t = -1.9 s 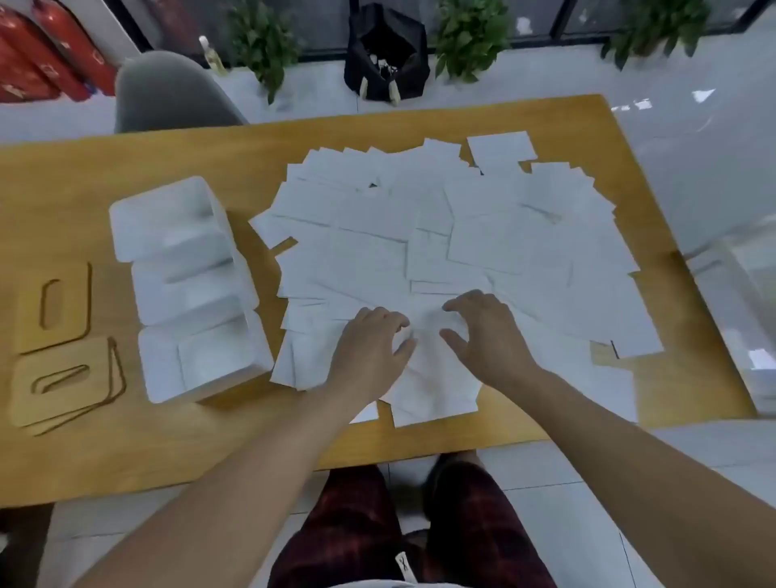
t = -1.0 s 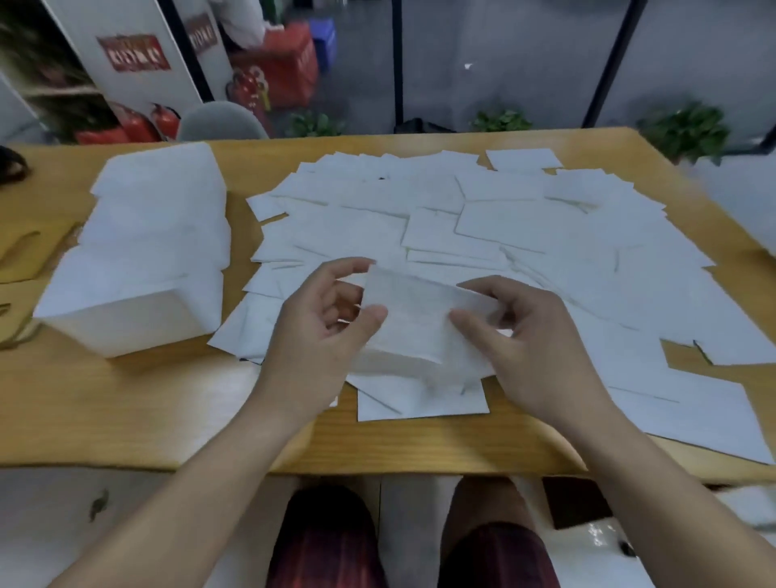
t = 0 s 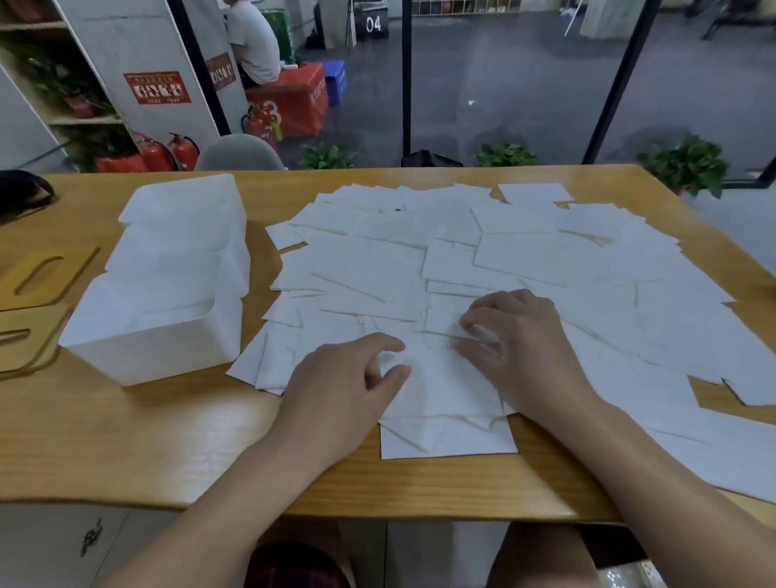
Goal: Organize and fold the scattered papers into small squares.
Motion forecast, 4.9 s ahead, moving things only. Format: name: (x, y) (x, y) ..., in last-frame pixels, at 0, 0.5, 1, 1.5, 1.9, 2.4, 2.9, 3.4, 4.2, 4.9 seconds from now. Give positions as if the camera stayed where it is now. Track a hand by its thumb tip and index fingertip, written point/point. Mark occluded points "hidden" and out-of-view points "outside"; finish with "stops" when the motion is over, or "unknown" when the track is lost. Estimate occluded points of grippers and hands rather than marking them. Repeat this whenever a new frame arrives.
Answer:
white paper sheet: (456, 318) (449, 326) (455, 334) (438, 384) (435, 388) (435, 388) (435, 388) hidden hidden hidden
white paper sheet: hidden hidden hidden hidden (403, 325) (431, 316) (441, 334) (446, 382) (431, 384) (431, 384)
left hand: (405, 364)/(403, 343) (435, 324)/(438, 299) (409, 308)/(415, 321) (393, 349)/(395, 327) (378, 313)/(383, 301) (407, 316)/(412, 317) (393, 334)/(401, 327) (404, 358)/(402, 332) (380, 294)/(381, 306) (380, 303)/(383, 307)
right hand: (464, 343)/(470, 333) (473, 318)/(468, 327) (500, 312)/(492, 302) (477, 358)/(482, 331) (461, 348)/(467, 337) (456, 341)/(455, 297) (482, 329)/(472, 327) (488, 354)/(490, 333) (464, 358)/(463, 355) (464, 360)/(462, 359)

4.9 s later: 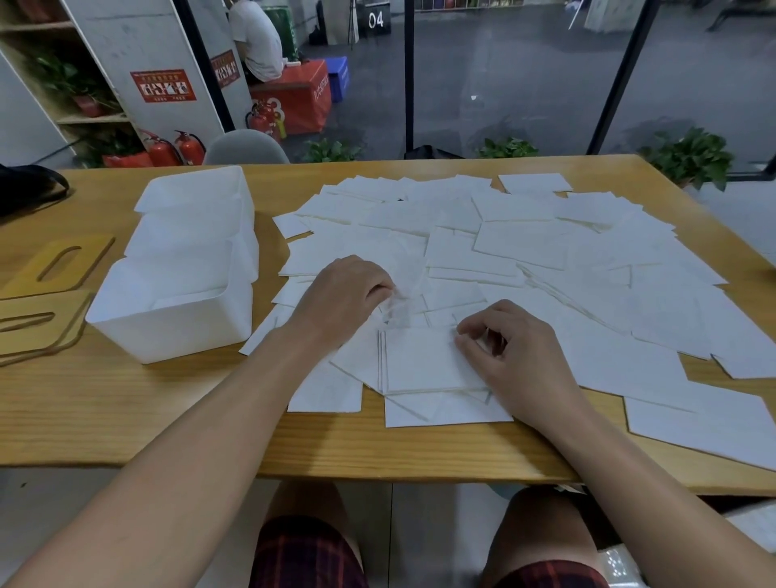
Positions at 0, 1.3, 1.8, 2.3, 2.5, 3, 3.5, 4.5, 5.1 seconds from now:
white paper sheet: (398, 306) (447, 347) (433, 357) (433, 357) (433, 357) hidden hidden hidden hidden
white paper sheet: hidden hidden (404, 299) (409, 301) (409, 300) (438, 305) (464, 315) (440, 364) (440, 364)
left hand: (383, 286)/(386, 290) (410, 334)/(404, 289) (397, 296)/(393, 292) (402, 292)/(390, 303) (390, 286)/(383, 302) (435, 327)/(433, 333) (421, 279)/(402, 239) (414, 300)/(407, 309) (416, 297)/(412, 306)
right hand: (463, 336)/(461, 336) (492, 313)/(494, 305) (478, 330)/(481, 324) (477, 331)/(479, 330) (476, 332)/(478, 329) (464, 314)/(453, 305) (497, 312)/(506, 262) (454, 315)/(455, 313) (448, 317)/(444, 281)

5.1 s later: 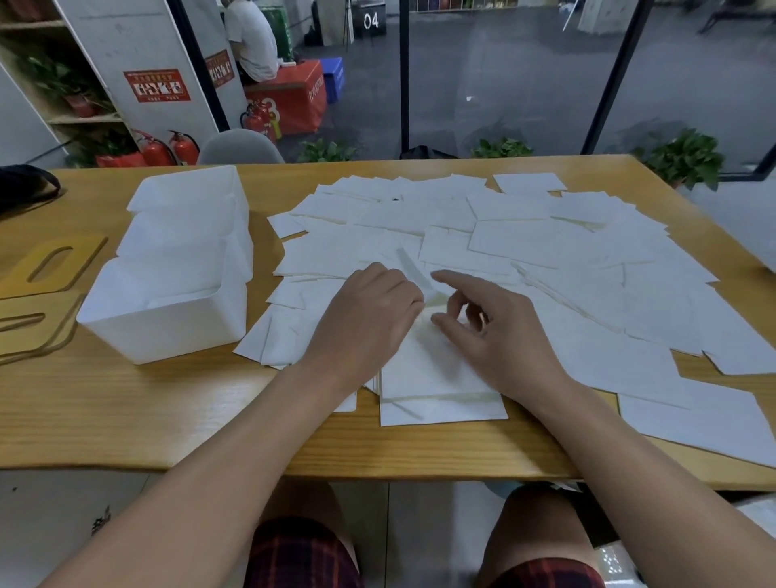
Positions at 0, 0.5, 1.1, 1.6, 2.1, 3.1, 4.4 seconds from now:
white paper sheet: (420, 281) (449, 317) (444, 336) (438, 360) (441, 363) (441, 363) hidden
white paper sheet: hidden hidden hidden (443, 305) (425, 306) (438, 315) (452, 359)
left hand: (410, 296)/(406, 304) (408, 288)/(417, 269) (398, 307)/(404, 292) (395, 331)/(397, 310) (406, 334)/(401, 324) (393, 309)/(401, 304) (421, 340)/(419, 326)
right hand: (442, 315)/(438, 280) (457, 320)/(482, 319) (483, 315)/(496, 292) (479, 346)/(487, 322) (428, 306)/(440, 312) (483, 323)/(477, 323) (468, 277)/(469, 278)

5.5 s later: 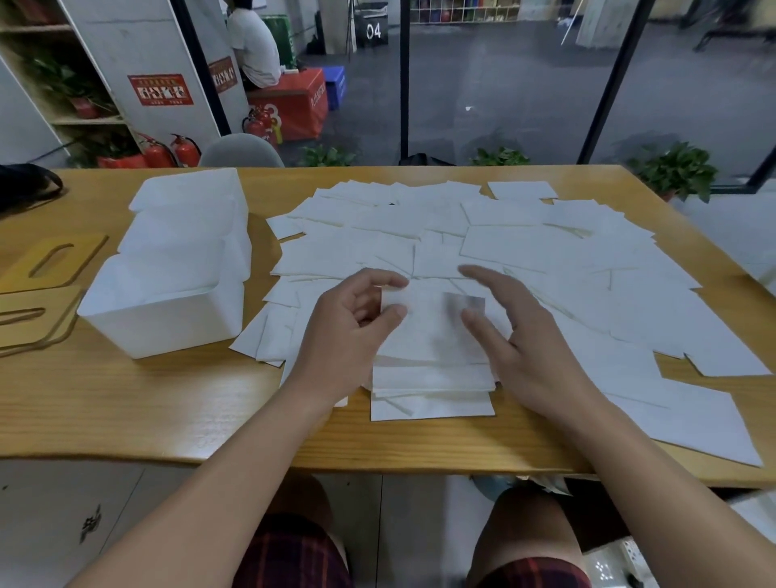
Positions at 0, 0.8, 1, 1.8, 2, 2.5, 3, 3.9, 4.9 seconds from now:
white paper sheet: (430, 325) (427, 356) (411, 360) (411, 360) (411, 360) hidden hidden hidden hidden
white paper sheet: (298, 346) (298, 346) (300, 344) (305, 338) (301, 317) (431, 342) (433, 364) (414, 365) (414, 365)
left hand: (403, 307)/(406, 288) (384, 338)/(382, 306) (360, 351)/(363, 327) (291, 353)/(292, 359) (270, 317)/(278, 319) (384, 331)/(390, 337) (397, 334)/(387, 311) (363, 335)/(328, 304) (319, 309)/(322, 320)
right hand: (467, 312)/(463, 274) (461, 340)/(466, 317) (462, 342)/(465, 324) (435, 370)/(438, 357) (429, 377)/(432, 343) (468, 341)/(483, 350) (474, 358)/(485, 322) (453, 371)/(456, 358) (451, 372)/(455, 361)

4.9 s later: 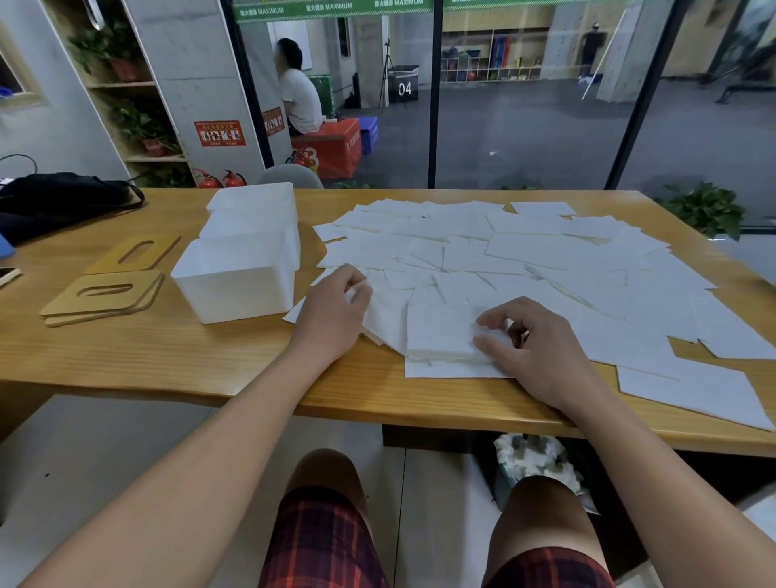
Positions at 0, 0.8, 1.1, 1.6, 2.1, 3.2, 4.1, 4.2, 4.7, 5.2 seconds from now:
white paper sheet: (381, 310) (460, 304) (461, 325) (449, 325) (449, 325) hidden hidden hidden hidden hidden
white paper sheet: hidden hidden hidden (385, 313) (386, 318) (471, 313) (453, 328) stops
white paper sheet: hidden hidden hidden hidden hidden hidden hidden (383, 312) (392, 303) (401, 280)
left hand: (364, 283)/(366, 292) (427, 296)/(431, 276) (421, 313)/(412, 281) (388, 318)/(380, 298) (377, 312)/(366, 329) (432, 296)/(424, 323) (404, 295)/(388, 282) (369, 291)/(361, 281) (399, 290)/(391, 298) (376, 256)/(377, 262)
right hand: (477, 337)/(481, 328) (499, 312)/(511, 271) (496, 323)/(505, 281) (491, 323)/(496, 305) (489, 326)/(491, 321) (512, 298)/(506, 307) (498, 316)/(506, 298) (492, 322)/(499, 304) stops

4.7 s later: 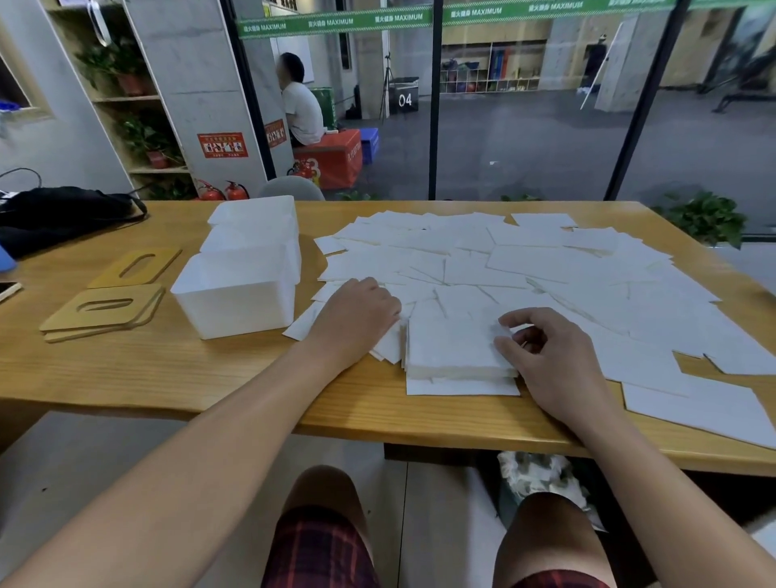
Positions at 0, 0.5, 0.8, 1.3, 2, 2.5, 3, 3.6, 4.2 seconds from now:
white paper sheet: (393, 318) (402, 296) (429, 310) (475, 327) (455, 342) (455, 342) (455, 342) hidden hidden
white paper sheet: hidden hidden hidden hidden hidden (409, 307) (417, 296) (474, 338) (465, 342)
left hand: (400, 305)/(392, 312) (377, 272)/(377, 277) (421, 300)/(424, 279) (424, 304)/(431, 305) (400, 305)/(400, 295) (398, 285)/(399, 297) (399, 271)/(405, 281) (430, 317)/(436, 314) (433, 344)/(432, 352)
right hand: (498, 338)/(501, 324) (495, 334)/(500, 322) (480, 343)/(491, 300) (518, 314)/(525, 336) (498, 336)/(504, 324) (494, 334)/(498, 335) (502, 326)/(501, 314) (521, 318)/(531, 286) (505, 333)/(507, 322)

